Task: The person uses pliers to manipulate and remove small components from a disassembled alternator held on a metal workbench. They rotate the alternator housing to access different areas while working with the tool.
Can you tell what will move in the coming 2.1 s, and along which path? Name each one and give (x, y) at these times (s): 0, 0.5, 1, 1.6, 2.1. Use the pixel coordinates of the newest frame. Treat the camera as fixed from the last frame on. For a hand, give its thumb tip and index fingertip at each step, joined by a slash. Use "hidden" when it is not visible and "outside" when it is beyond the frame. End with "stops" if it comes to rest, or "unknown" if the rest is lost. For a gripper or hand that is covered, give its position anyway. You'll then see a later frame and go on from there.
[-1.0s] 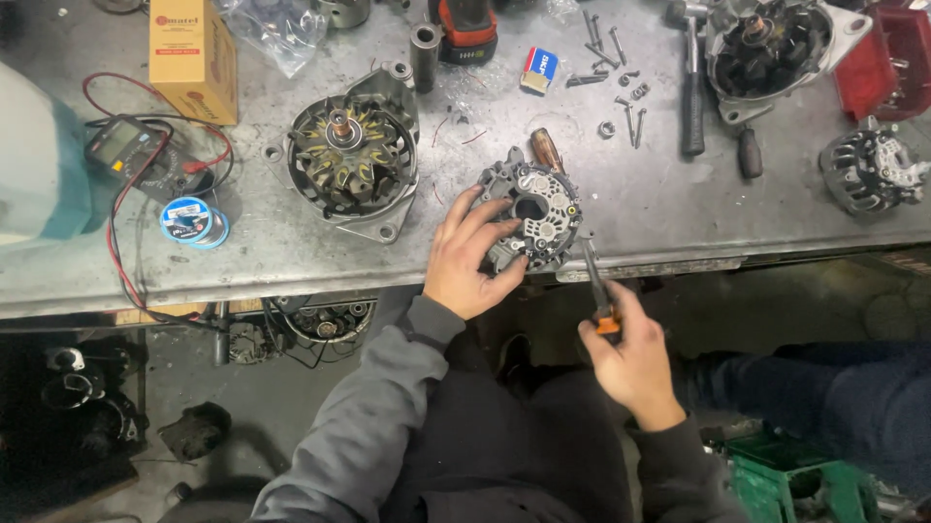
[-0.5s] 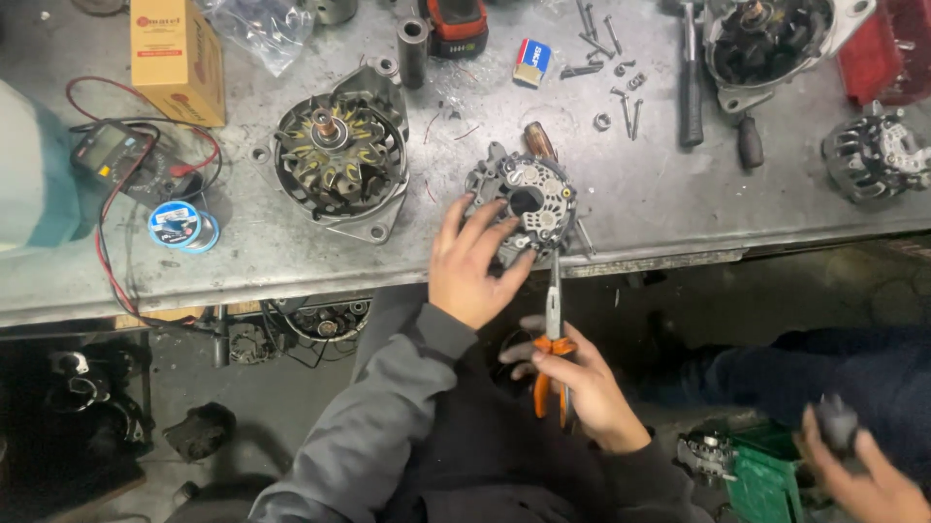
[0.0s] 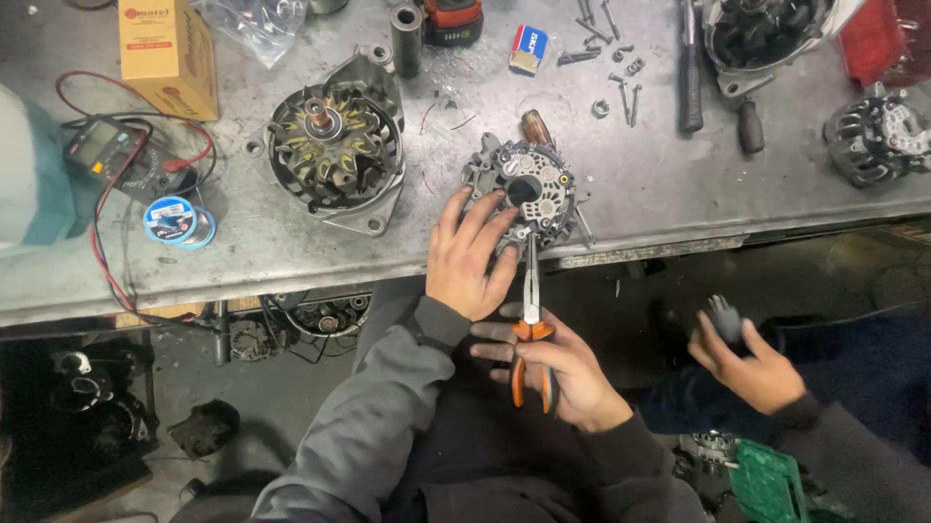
orange-handled needle-nose pliers: (532, 325) (536, 325) (543, 325) (569, 319) (559, 321)
right hand: (523, 351)/(502, 310) (532, 355)/(513, 320) (545, 353)/(521, 319) (576, 358)/(543, 319) (568, 351)/(537, 323)

